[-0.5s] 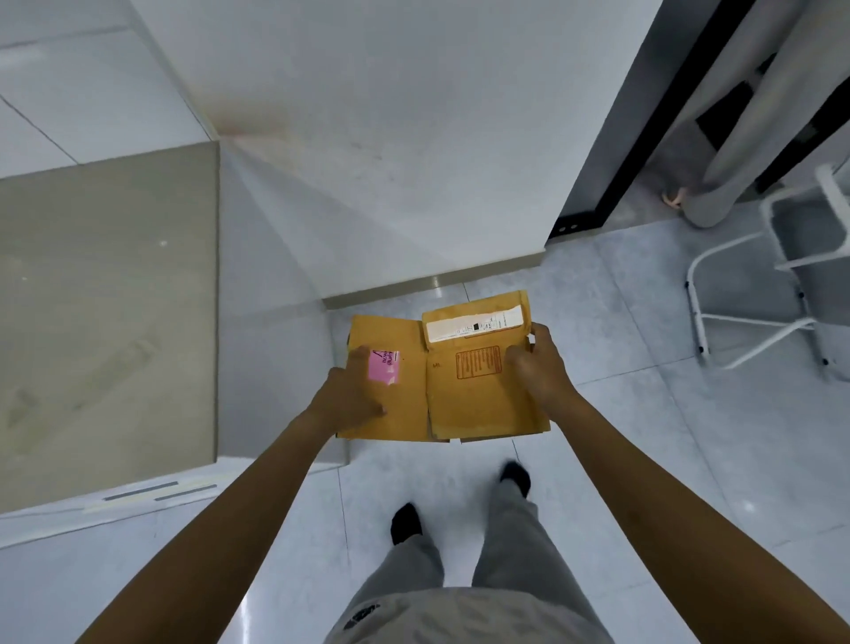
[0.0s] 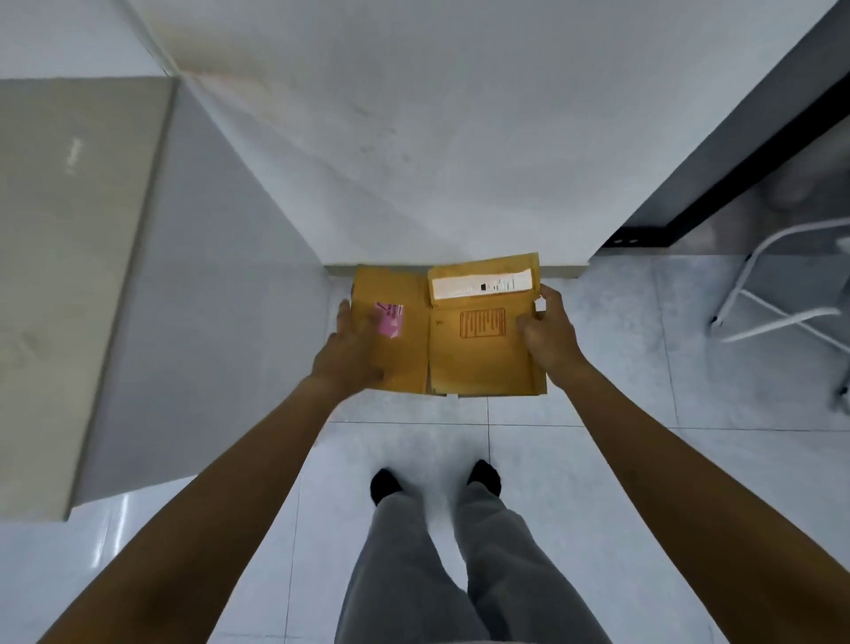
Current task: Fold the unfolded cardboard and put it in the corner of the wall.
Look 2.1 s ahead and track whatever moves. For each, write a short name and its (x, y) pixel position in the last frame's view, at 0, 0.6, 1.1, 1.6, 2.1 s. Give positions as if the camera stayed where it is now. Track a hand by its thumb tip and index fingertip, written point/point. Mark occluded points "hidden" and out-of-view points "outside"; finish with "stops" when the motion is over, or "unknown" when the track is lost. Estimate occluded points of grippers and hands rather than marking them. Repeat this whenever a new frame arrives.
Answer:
flattened brown cardboard box: (448, 329) (441, 318) (437, 311) stops
left hand: (388, 375)/(375, 307) (412, 340)/(405, 307) (411, 326)/(412, 309) (416, 318)/(412, 303) (419, 315)/(413, 302)
right hand: (519, 310)/(529, 285) (471, 312)/(482, 295) (458, 312)/(467, 297) stops

